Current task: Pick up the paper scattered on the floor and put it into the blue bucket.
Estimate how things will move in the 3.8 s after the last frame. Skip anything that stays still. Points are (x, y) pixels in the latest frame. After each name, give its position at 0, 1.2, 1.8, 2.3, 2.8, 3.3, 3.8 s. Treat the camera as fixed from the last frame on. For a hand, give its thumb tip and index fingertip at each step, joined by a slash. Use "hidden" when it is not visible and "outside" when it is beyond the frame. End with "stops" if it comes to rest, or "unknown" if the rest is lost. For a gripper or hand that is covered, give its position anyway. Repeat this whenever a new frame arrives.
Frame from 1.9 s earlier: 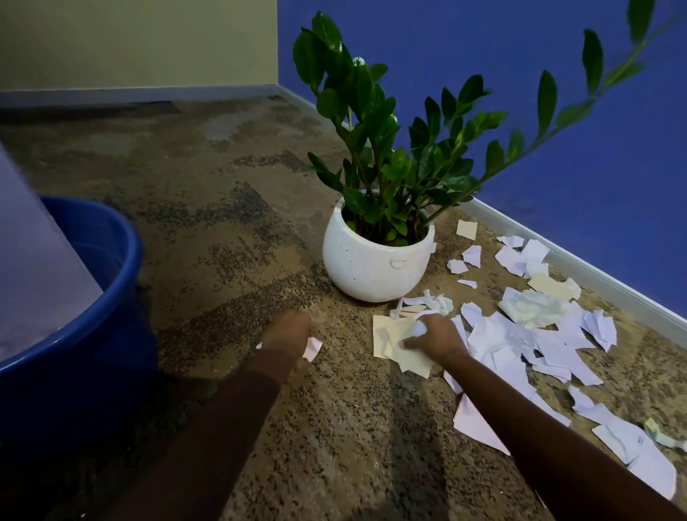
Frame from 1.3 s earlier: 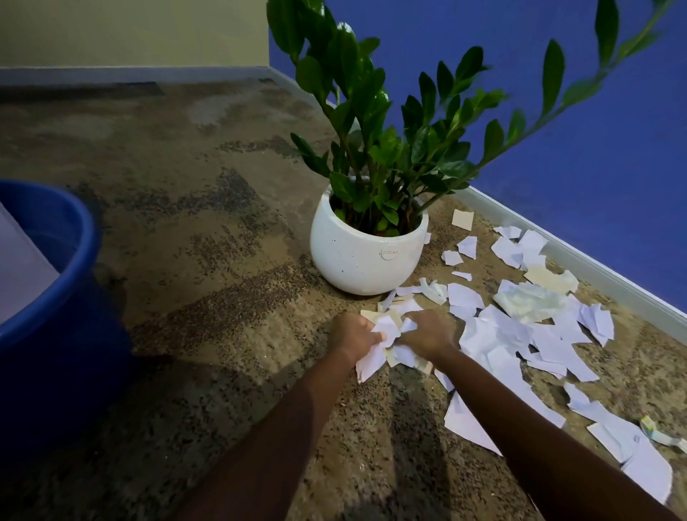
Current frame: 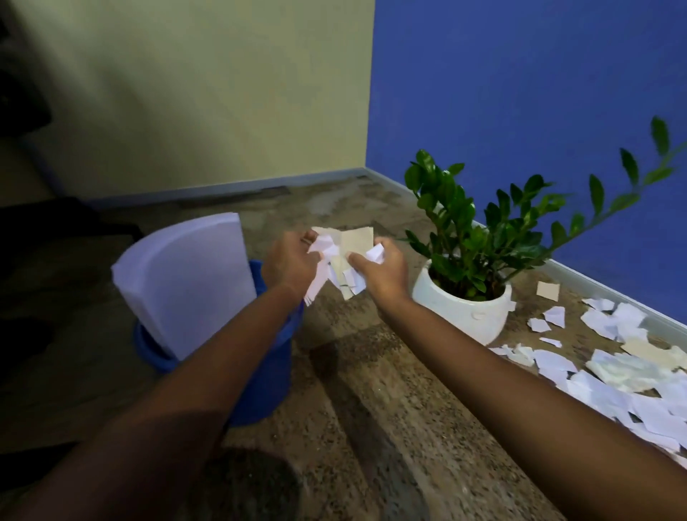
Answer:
bunch of white and beige paper scraps: (341, 258) (218, 346) stops
bunch of white paper scraps: (581, 465) (581, 465) (581, 465) (579, 469) (575, 467) (532, 439) (470, 342)
left hand: (317, 247)/(313, 236) (407, 340)/(403, 316) (557, 476)/(548, 450) (588, 492)/(579, 425) (577, 472)/(575, 448) (537, 434)/(528, 415) (478, 340)/(460, 323)
right hand: (350, 253)/(363, 244) (426, 336)/(420, 335) outside (635, 514)/(629, 514) (589, 491)/(595, 444) (607, 509)/(606, 513) (495, 377)/(490, 375)

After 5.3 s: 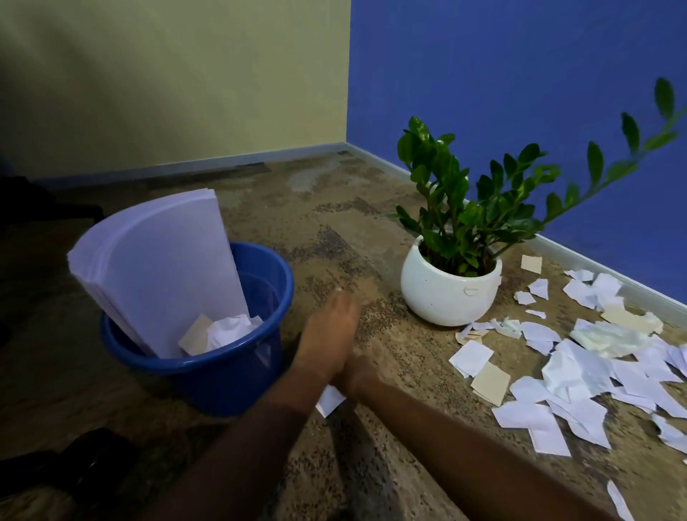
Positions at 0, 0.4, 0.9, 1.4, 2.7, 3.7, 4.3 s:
torn white paper piece: (330, 401) (329, 401) (292, 254) (210, 325) stops
white rectangular paper piece: (471, 358) (471, 358) (471, 358) hidden (479, 354) (424, 398) (395, 350)
beige paper with small scraps: (491, 384) (491, 384) (491, 384) (491, 384) (491, 384) (462, 386) (437, 375)
left hand: (338, 319)/(354, 290) (316, 375)/(313, 337) (321, 362)/(314, 339) (375, 371)/(359, 342) (476, 358)/(471, 336) (431, 401)/(423, 391) (394, 352)/(381, 349)
right hand: (328, 369)/(333, 379) (329, 406)/(335, 409) (299, 263)/(299, 259) (357, 289)/(353, 283) (496, 340)/(484, 329) (448, 390)/(462, 359) (436, 359)/(437, 350)

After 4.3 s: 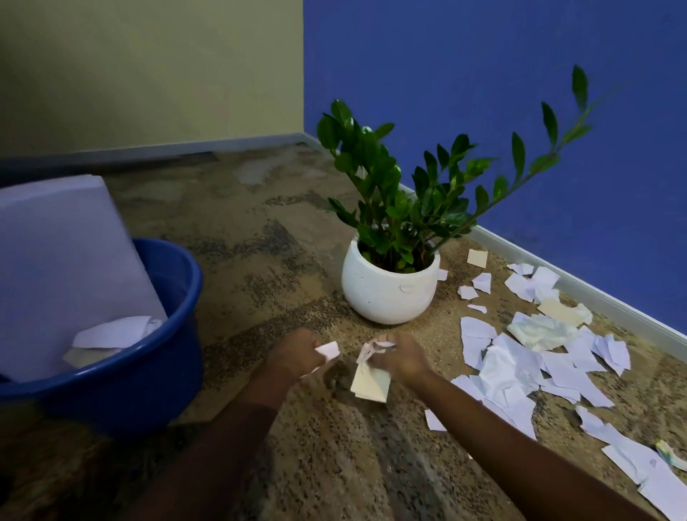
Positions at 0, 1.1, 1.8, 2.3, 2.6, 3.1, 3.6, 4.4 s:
white rectangular paper piece: (325, 352) (92, 340) (92, 340) hidden hidden hidden hidden hidden
beige paper with small scraps: (371, 376) (122, 343) (122, 343) hidden hidden hidden hidden hidden
handful of torn white paper: (438, 419) (438, 419) (438, 419) (438, 419) (475, 429) (474, 429) (474, 417) (410, 311)
left hand: (324, 355)/(313, 351) (66, 292)/(74, 265) (287, 294)/(289, 261) (444, 393)/(428, 360) (481, 439)/(457, 390) (479, 427)/(457, 398) (483, 415)/(470, 401) (419, 300)/(411, 276)
right hand: (367, 360)/(371, 350) (131, 301)/(117, 252) (354, 316)/(344, 308) (507, 456)/(535, 418) (533, 481)/(524, 474) (482, 383)/(498, 357) (493, 405)/(501, 378) (435, 298)/(443, 295)

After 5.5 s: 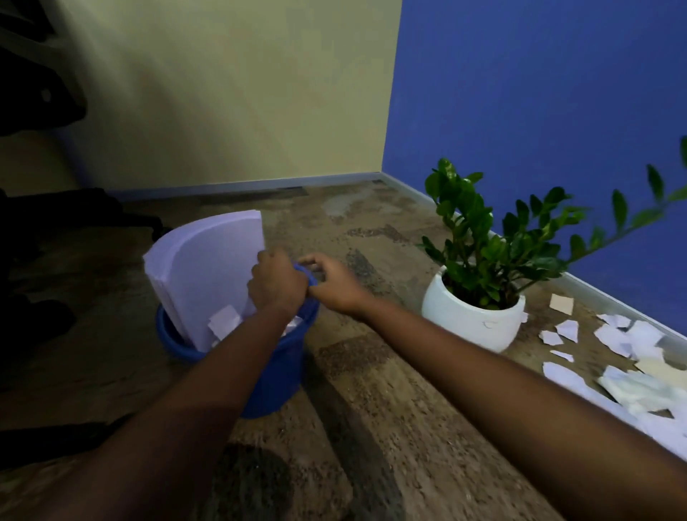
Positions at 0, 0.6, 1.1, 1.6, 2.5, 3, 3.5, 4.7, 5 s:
bundle of white paper pieces: (634, 475) (634, 475) (617, 469) (605, 461) (611, 505) (623, 510) (589, 501) (476, 348) (341, 270)
small white paper strip: hidden hidden hidden hidden hidden outside outside (555, 355) (397, 272)
yellow-green and white paper scrap: outside outside outside outside outside (668, 476) (599, 450) (569, 444) (569, 444)
left hand: (288, 271)/(278, 251) (512, 379)/(508, 353) (604, 476)/(586, 437) (620, 458)/(590, 435) (597, 487)/(604, 464) (618, 485)/(627, 483) (609, 490)/(597, 467) (489, 324)/(489, 322) (338, 252)/(349, 248)
right hand: (296, 287)/(299, 264) (576, 404)/(564, 387) (602, 470)/(631, 449) (628, 477)/(607, 463) (663, 511)/outside (637, 467)/(634, 464) (650, 458)/(634, 459) (517, 360)/(531, 364) (379, 280)/(389, 282)

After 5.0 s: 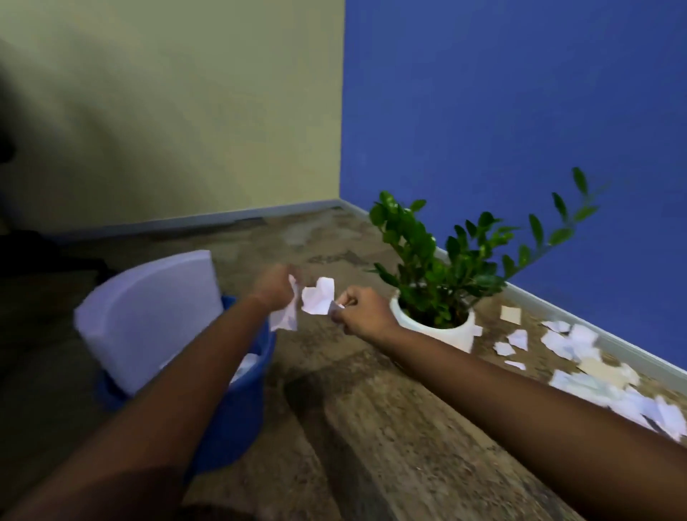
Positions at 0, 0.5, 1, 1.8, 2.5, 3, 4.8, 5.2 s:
bundle of white paper pieces: (295, 303) (213, 379) stops
crumpled off-white paper: (585, 387) (585, 387) (585, 387) (585, 387) (585, 387) (546, 392) (192, 378) (210, 359)
left hand: (288, 286)/(299, 282) (181, 294)/(183, 286) (232, 300)/(238, 300) (449, 336)/(443, 335) (531, 449)/(525, 431) (505, 431)/(517, 431) unknown
right hand: (329, 312)/(337, 314) (222, 348)/(221, 324) (212, 375)/(201, 381) (469, 357)/(457, 343) (546, 418)/(548, 375) (549, 396)/(550, 377) (200, 386)/(175, 337) (341, 339)/(326, 326)

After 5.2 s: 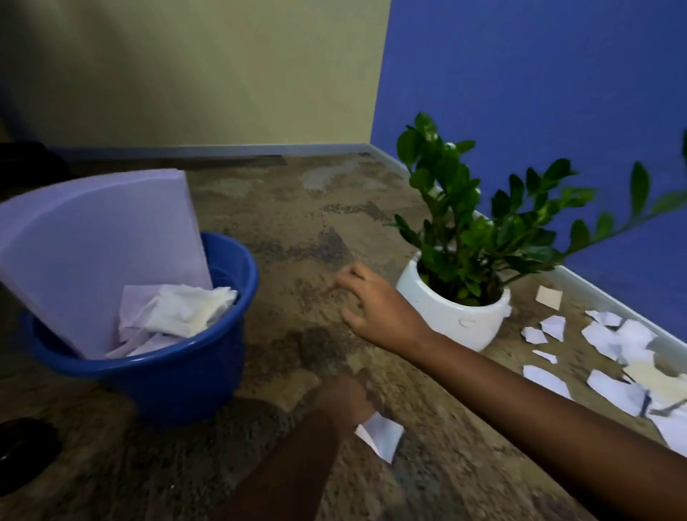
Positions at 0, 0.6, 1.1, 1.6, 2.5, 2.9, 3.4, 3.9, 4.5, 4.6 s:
cluster of white paper pieces: (380, 435) (417, 446) (543, 414) (554, 414) (542, 429) (547, 424) (422, 294) (138, 329) stops
small white paper scrap: hidden hidden hidden hidden (584, 443) (571, 437) (422, 308) (189, 276) (202, 307) (202, 307)
left hand: (375, 395)/(360, 391) (404, 409)/(395, 395) (486, 401)/(483, 403) (539, 407)/(526, 398) (522, 424)/(494, 402) (523, 413)/(504, 397) (381, 274)/(371, 261) (175, 265)/(140, 246) (414, 331)/(408, 293) (444, 356)/(440, 317)
right hand: (338, 303)/(322, 285) (532, 407)/(537, 381) (559, 412)/(550, 393) (552, 374)/(539, 361) (577, 451)/(565, 436) (564, 447)/(551, 442) (403, 319)/(402, 329) (160, 307)/(167, 276) (440, 339)/(424, 331) (475, 357)/(459, 349)

